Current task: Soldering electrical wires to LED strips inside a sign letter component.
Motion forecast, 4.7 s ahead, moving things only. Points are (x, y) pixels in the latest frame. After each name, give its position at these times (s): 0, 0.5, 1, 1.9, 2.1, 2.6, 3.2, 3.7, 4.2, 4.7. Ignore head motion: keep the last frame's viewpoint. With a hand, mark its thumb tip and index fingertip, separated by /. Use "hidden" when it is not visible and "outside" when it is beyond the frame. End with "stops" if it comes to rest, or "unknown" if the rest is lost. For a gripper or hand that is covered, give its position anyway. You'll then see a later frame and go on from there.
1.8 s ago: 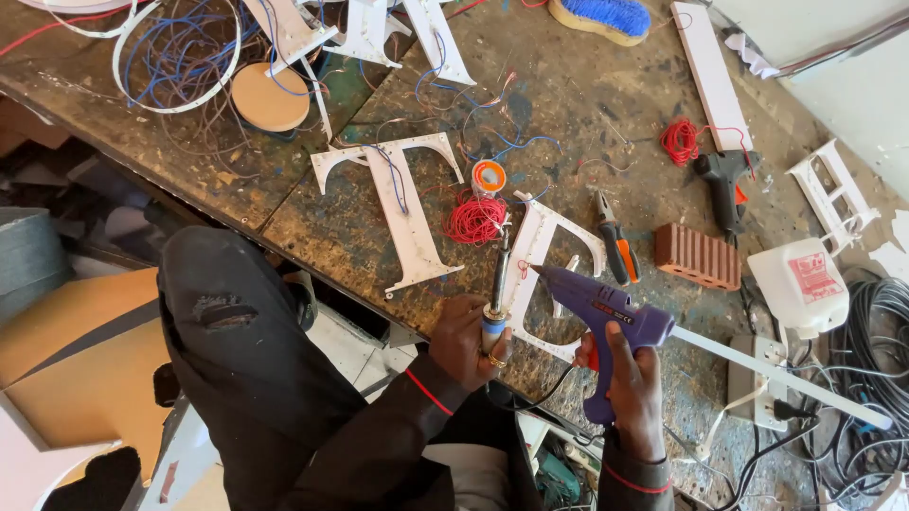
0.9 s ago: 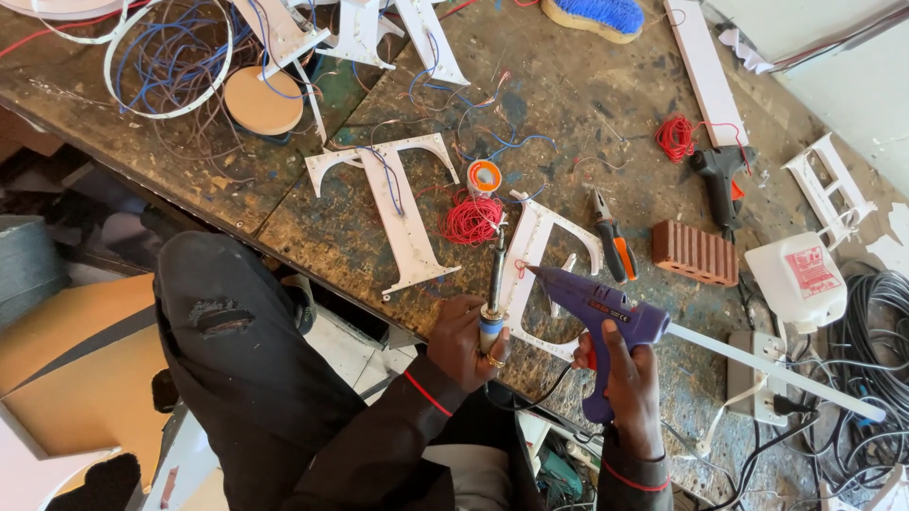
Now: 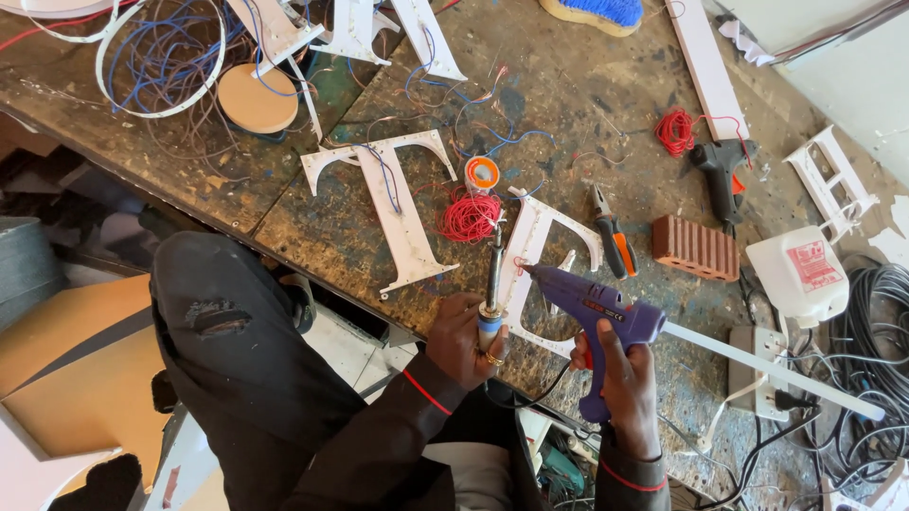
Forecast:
purple hot glue gun: (599, 307) (597, 308) (597, 306) (600, 308) (599, 307) (595, 305) (601, 323) (606, 326) (737, 382) (861, 490)
blue-handled soldering iron: (491, 309) (491, 310) (489, 308) (488, 308) (489, 310) (488, 308) (488, 307) (492, 309) (489, 303) (441, 295)
left hand: (506, 328)/(503, 318) (505, 329)/(503, 316) (505, 329)/(505, 314) (504, 330)/(504, 316) (504, 330)/(505, 316) (504, 329)/(505, 316) (504, 326)/(504, 318) (510, 327)/(511, 316) (516, 325)/(518, 316) (469, 317)/(470, 315)
right hand: (603, 323)/(586, 309) (602, 324)/(584, 310) (600, 321)/(579, 312) (603, 323)/(585, 309) (602, 321)/(583, 325) (599, 320)/(580, 314) (604, 337)/(588, 314) (606, 342)/(585, 350) (742, 411)/(708, 368) (873, 498)/(855, 489)

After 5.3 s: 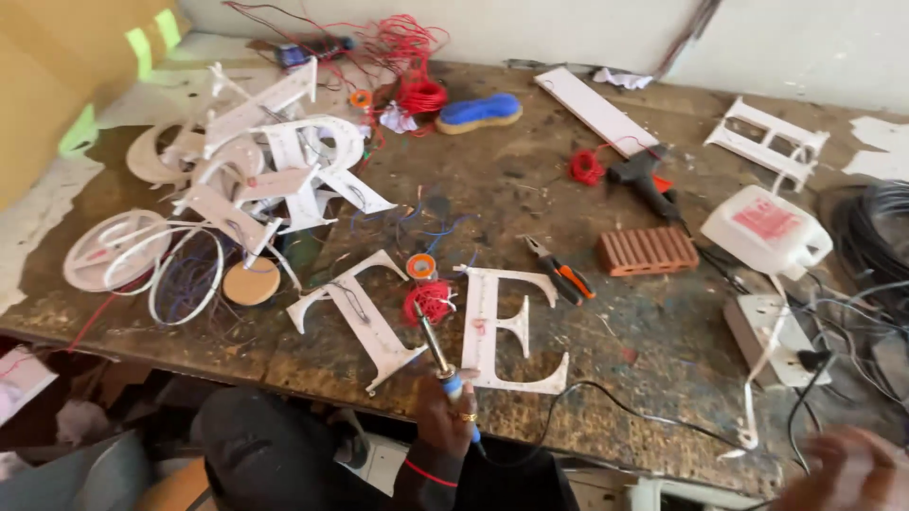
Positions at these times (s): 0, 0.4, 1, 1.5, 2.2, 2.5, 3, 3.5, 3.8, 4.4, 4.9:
blue-handled soldering iron: (446, 372) (420, 355) (537, 301) (599, 204) (611, 200) (619, 197) (615, 200) (616, 206) (634, 195) (673, 270) (657, 278)
white sign letter E: (494, 326) (494, 326) (494, 326) (492, 325) (472, 319) (400, 275) (277, 174) stops
white sign letter T: (369, 322) (369, 322) (369, 322) (369, 322) (369, 322) (369, 322) (368, 318) (339, 308) (363, 298) (500, 344) (502, 355)
left hand: (465, 384)/(475, 374) (445, 369)/(478, 379) (509, 362)/(490, 341) (506, 364)/(463, 355) (461, 358)/(418, 326) (382, 306)/(364, 272) (367, 285)/(314, 290) (357, 323)/(334, 326) (397, 343)/(360, 322) (518, 382)/(485, 344) (430, 313)/(419, 318)
right hand: (821, 437)/(802, 435) (443, 462)/(445, 507) (583, 320)/(551, 304) (629, 216)/(621, 217) (648, 215)/(631, 215) (654, 215)/(641, 212) (651, 215)/(637, 217) (659, 220)/(634, 219) (677, 212)/(660, 211) (709, 293)/(691, 289) (667, 321)/(661, 319)

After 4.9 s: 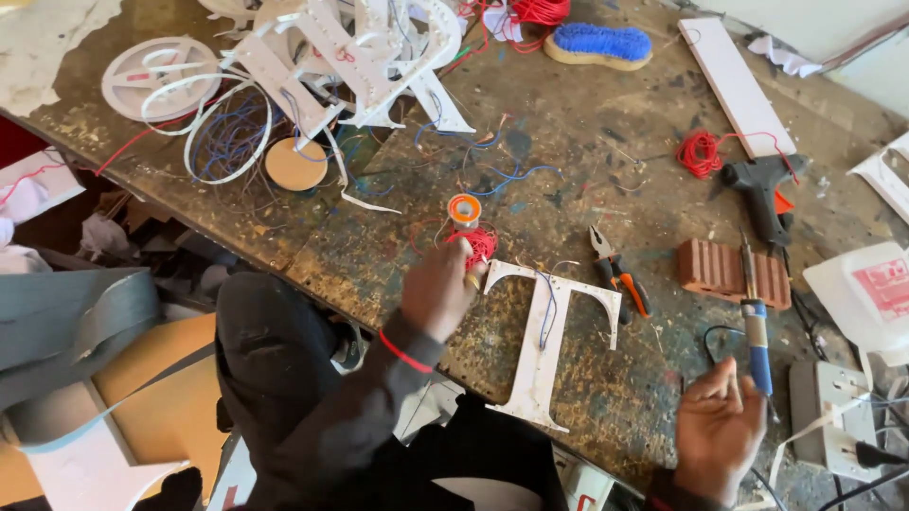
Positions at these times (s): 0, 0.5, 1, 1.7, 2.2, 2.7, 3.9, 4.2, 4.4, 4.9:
orange and black pliers: (614, 273) (614, 273) (614, 273) (614, 273) (614, 273) (614, 273) (608, 259) (648, 274) (500, 333) (491, 314)
red wire coil with white tie: (476, 246) (476, 246) (476, 246) (397, 250) (373, 263) stops
short red wire piece: hidden (432, 233) (448, 266) (386, 202) (510, 336) (514, 347) (498, 249) (470, 229) (471, 233) (492, 253)
left hand: (481, 266)/(467, 267) (422, 243)/(427, 235) (439, 285)/(446, 287) (380, 186)/(384, 187) (481, 336)/(494, 335) (484, 342)/(514, 345) (490, 261)/(494, 256) (468, 231)/(472, 225) (471, 241)/(474, 233) (483, 260)/(490, 254)
right hand: (743, 374)/(735, 369) (567, 342)/(549, 352) (430, 311)/(466, 263) (550, 314)/(534, 322) (515, 338)/(506, 349) (516, 357)/(514, 375) (591, 266)/(614, 275) (635, 271)/(629, 284) (489, 333)/(483, 329) (479, 329)/(479, 311)

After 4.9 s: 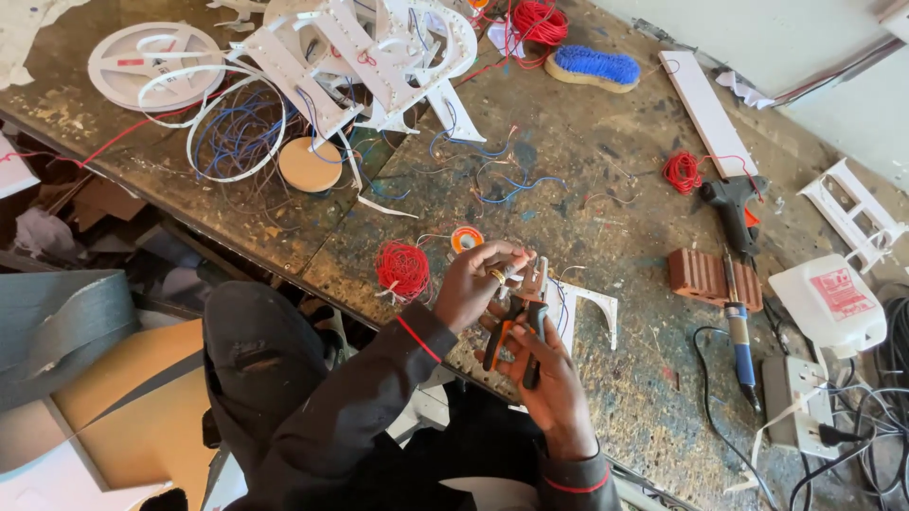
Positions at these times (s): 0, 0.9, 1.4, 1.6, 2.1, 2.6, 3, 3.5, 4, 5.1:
orange and black pliers: (523, 315) (530, 305) (558, 307) (578, 308) (542, 325) (516, 316) (526, 320) (523, 316) (577, 192) (594, 182)
short red wire piece: (530, 257) (527, 263) (531, 286) (528, 275) (516, 252) (526, 258) (531, 270) (483, 226) (503, 227) (527, 245)
left hand: (522, 264)/(527, 258) (524, 267)/(529, 265) (527, 289)/(525, 291) (518, 281)/(513, 276) (512, 266)/(518, 263) (520, 268)/(520, 270) (533, 289)/(537, 287) (498, 242)/(503, 243) (508, 247)/(509, 237) (508, 256)/(508, 248)
right hand: (519, 329)/(517, 313) (531, 312)/(518, 313) (552, 323)/(542, 310) (560, 322)/(557, 300) (530, 346)/(529, 305) (509, 350)/(508, 313) (522, 329)/(511, 314) (527, 317)/(514, 329) (566, 190)/(558, 201) (545, 247)/(546, 242)

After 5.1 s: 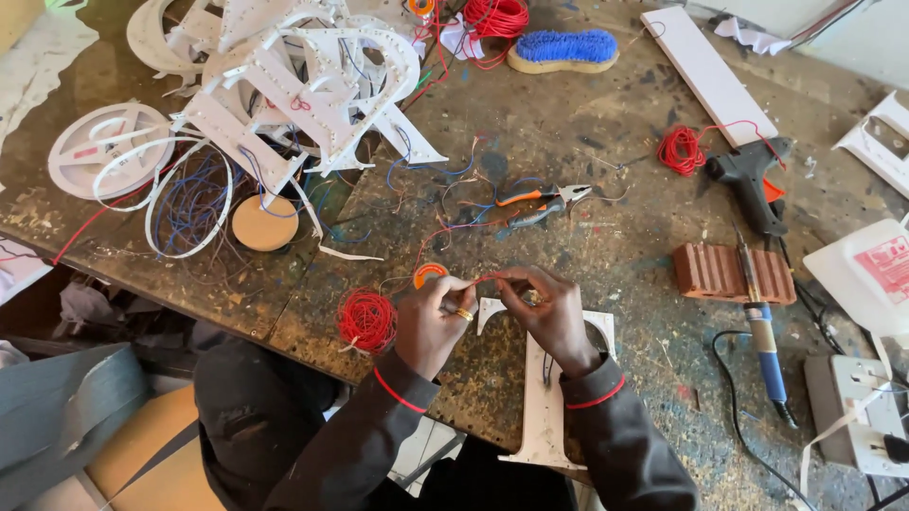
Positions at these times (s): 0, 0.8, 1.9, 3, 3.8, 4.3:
short red wire piece: (483, 278) (496, 306) (469, 273) (488, 292) (466, 288) (475, 294)
left hand: (468, 291)/(467, 282) (481, 309)/(486, 308) (450, 292)/(454, 287) (479, 296)/(478, 282) (452, 297)/(458, 286) (458, 300)/(461, 288)
right hand: (499, 281)/(499, 276) (508, 296)/(511, 303) (605, 243)/(597, 257) (500, 288)/(505, 290) (513, 272)/(519, 272) (492, 300)/(492, 291)

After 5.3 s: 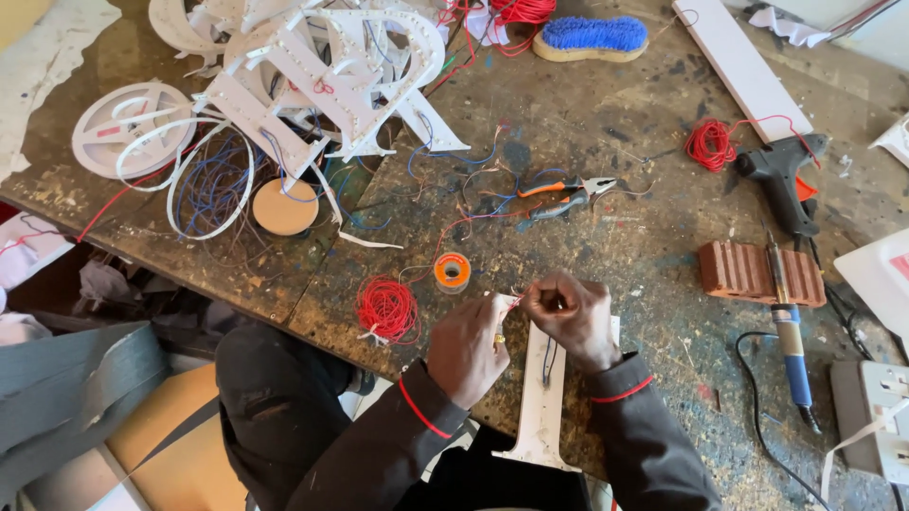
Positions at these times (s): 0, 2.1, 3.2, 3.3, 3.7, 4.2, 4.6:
short red wire piece: (516, 299) (508, 322) (494, 309) (495, 314) (500, 322) (496, 284) (511, 246)
left hand: (492, 338)/(501, 312) (502, 324)/(505, 323) (480, 311)/(480, 318) (485, 312)/(482, 319) (502, 335)/(499, 339) (499, 298)/(505, 293) (515, 257)/(520, 248)
right hand: (533, 288)/(535, 296) (634, 250)/(632, 252) (501, 316)/(507, 318) (504, 316)/(512, 316) (634, 246)/(625, 241) (540, 264)/(548, 272) (531, 280)/(528, 269)

